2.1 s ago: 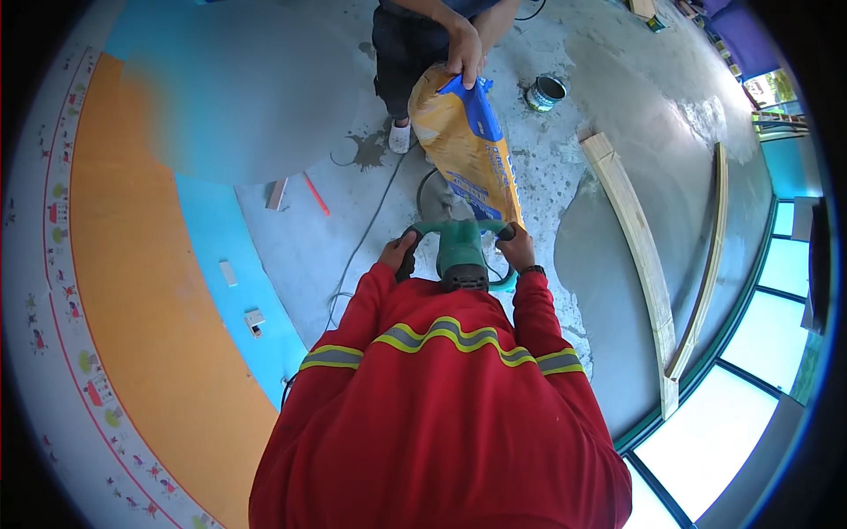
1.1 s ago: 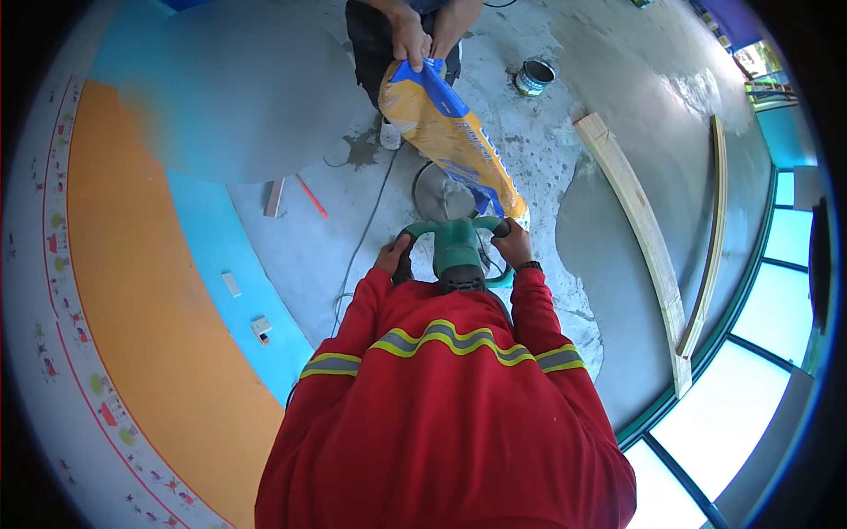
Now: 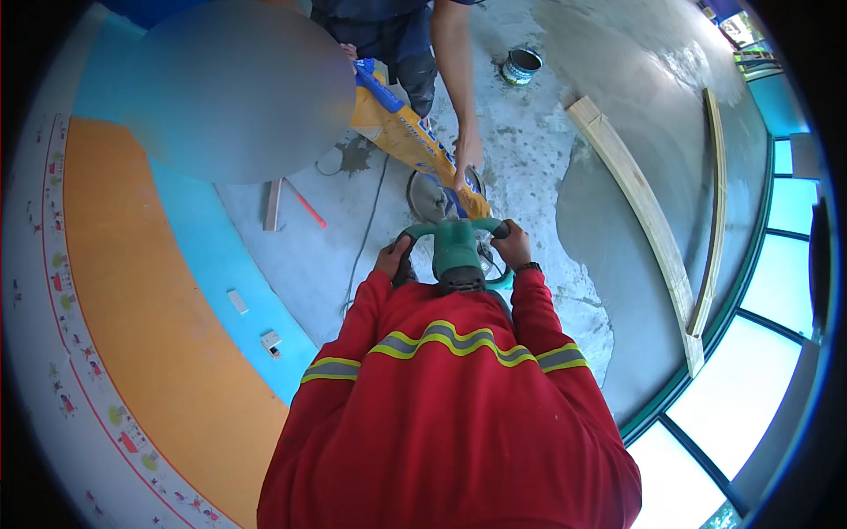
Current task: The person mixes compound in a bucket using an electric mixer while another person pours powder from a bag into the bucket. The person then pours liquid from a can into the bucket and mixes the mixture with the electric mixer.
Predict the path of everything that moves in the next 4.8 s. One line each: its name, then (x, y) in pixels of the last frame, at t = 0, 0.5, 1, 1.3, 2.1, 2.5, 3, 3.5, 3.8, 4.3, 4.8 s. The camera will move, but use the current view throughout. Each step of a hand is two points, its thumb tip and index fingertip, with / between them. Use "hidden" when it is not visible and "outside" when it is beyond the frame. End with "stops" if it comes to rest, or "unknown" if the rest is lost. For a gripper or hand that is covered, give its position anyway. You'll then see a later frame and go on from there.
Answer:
left hand: (404, 237)/(409, 247) (401, 238)/(407, 249) (399, 240)/(405, 254) (399, 238)/(405, 253) (398, 238)/(404, 255) (398, 238)/(404, 253) (399, 236)/(404, 252) (398, 235)/(404, 250) (393, 236)/(400, 247) (397, 232)/(401, 244) (389, 229)/(399, 244)
right hand: (494, 238)/(499, 226) (491, 237)/(496, 225) (489, 239)/(495, 226) (491, 237)/(497, 225) (490, 238)/(496, 224) (490, 237)/(496, 224) (489, 236)/(496, 223) (489, 233)/(496, 220) (488, 231)/(494, 220) (486, 229)/(492, 215) (486, 222)/(492, 212)

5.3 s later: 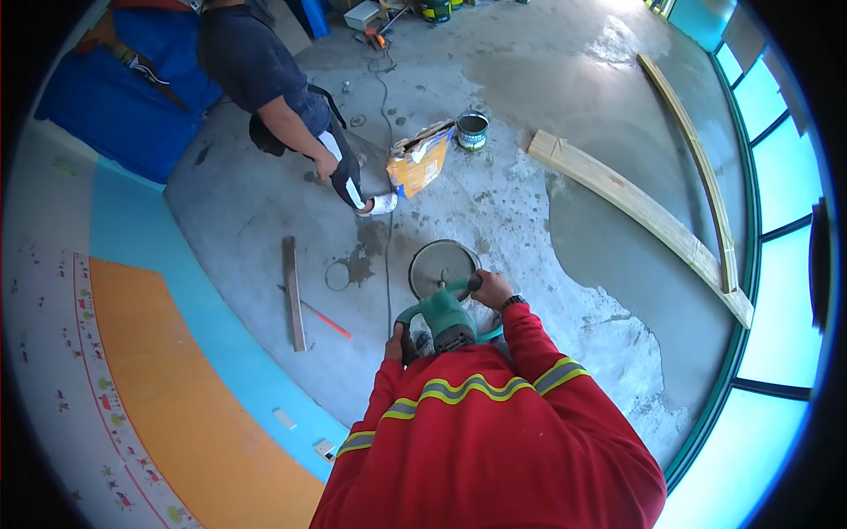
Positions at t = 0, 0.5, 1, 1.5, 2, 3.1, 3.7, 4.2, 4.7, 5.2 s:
green electric mixer: (446, 315) (452, 316) (460, 313) (480, 305) (485, 300) (453, 274) (492, 279) (500, 254) (499, 238) (485, 233)
small dark can with white handle: (471, 130) (471, 130) (471, 130) (471, 130) (471, 130) (471, 130) (471, 130) (472, 128) (485, 144) (468, 194)
left hand: (394, 325)/(410, 336) (402, 325)/(417, 337) (413, 324)/(424, 333) (436, 313)/(443, 326) (442, 310)/(449, 324) (409, 290)/(419, 302) (436, 285)/(442, 301) (445, 261)/(454, 273) (452, 255)/(457, 270) (457, 252)/(454, 266)
right hand: (473, 292)/(477, 281) (481, 294)/(484, 284) (490, 291)/(490, 277) (507, 283)/(506, 271) (509, 278)/(508, 266) (475, 233)/(475, 228) (489, 126)/(489, 123) (473, 122)/(475, 122) (482, 132)/(485, 132) (471, 174)/(472, 174)

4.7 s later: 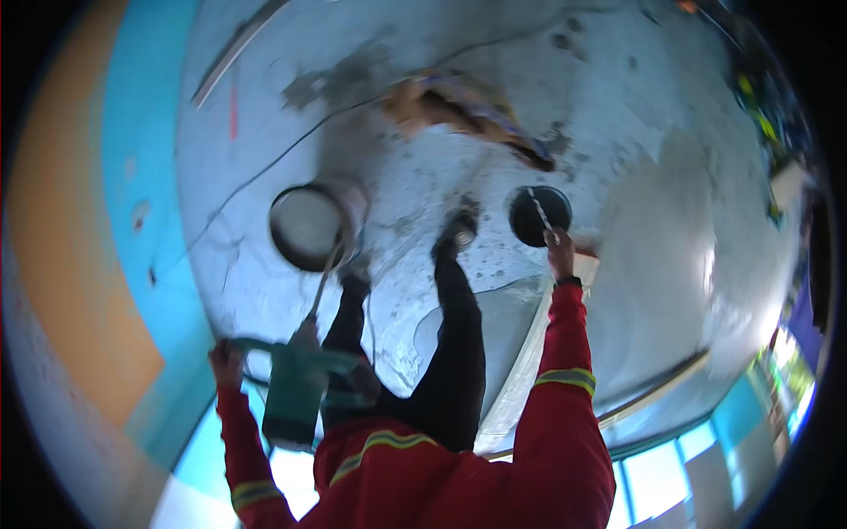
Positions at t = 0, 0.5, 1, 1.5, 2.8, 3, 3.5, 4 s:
green electric mixer: (299, 374) (270, 384) (250, 390) (245, 393) (236, 392) (238, 391) (291, 388) (294, 387)
small dark can with white handle: (540, 216) (404, 246) (340, 255) (319, 255) (303, 259) (310, 257) (406, 232) (524, 217)
left hand: (235, 345)/(236, 344) (237, 354)/(232, 347) (235, 367)/(232, 355) (234, 376)/(234, 362) (223, 371)/(227, 360) (224, 369)/(227, 356) (256, 366)/(247, 359) (236, 364)/(240, 355)
right hand: (545, 231)/(548, 232) (406, 281)/(412, 278) (318, 279)/(329, 279) (295, 275)/(305, 274) (287, 270)/(295, 267) (299, 269)/(308, 267) (416, 249)/(426, 248) (517, 226)/(519, 229)

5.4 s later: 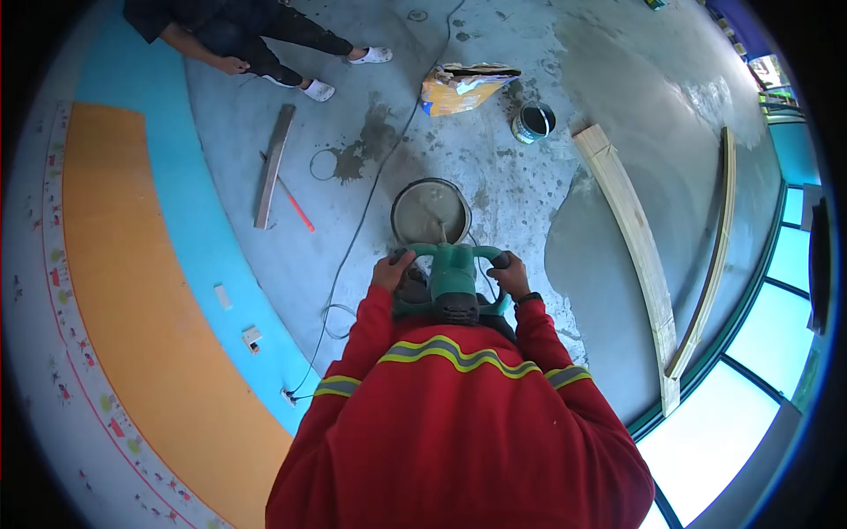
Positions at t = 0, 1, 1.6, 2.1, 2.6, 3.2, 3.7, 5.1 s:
green electric mixer: (453, 271) (430, 283) (420, 281) (422, 286) stops
left hand: (411, 254)/(408, 268) (385, 267)/(388, 276) (375, 267)/(379, 279) (378, 269)/(379, 281) (378, 274)/(379, 284) (371, 280)/(377, 286) (368, 282)/(374, 284) (375, 275)/(377, 283)
right hand: (492, 269)/(498, 257) (469, 283)/(476, 269) (460, 282)/(467, 267) (462, 287)/(469, 274) (461, 291)/(468, 279) (456, 287)/(463, 272) (453, 282)/(459, 265) (460, 289)/(467, 276)

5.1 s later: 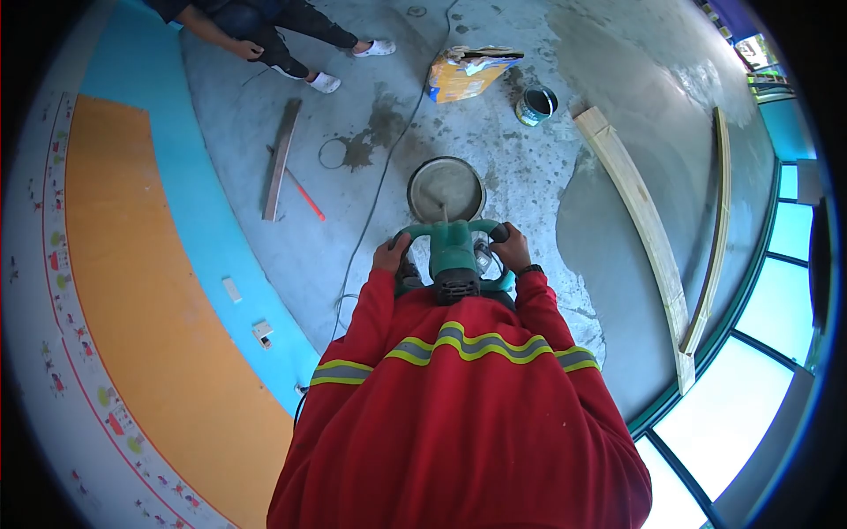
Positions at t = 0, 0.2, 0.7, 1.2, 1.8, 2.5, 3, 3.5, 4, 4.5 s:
right hand: (493, 242)/(498, 231) (492, 242)/(497, 229) (489, 238)/(494, 223) (485, 230)/(490, 215) (490, 235)/(496, 221) (492, 242)/(497, 229) (490, 244)/(496, 230) (489, 238)/(494, 223) (487, 234)/(493, 219) (491, 238)/(496, 225)

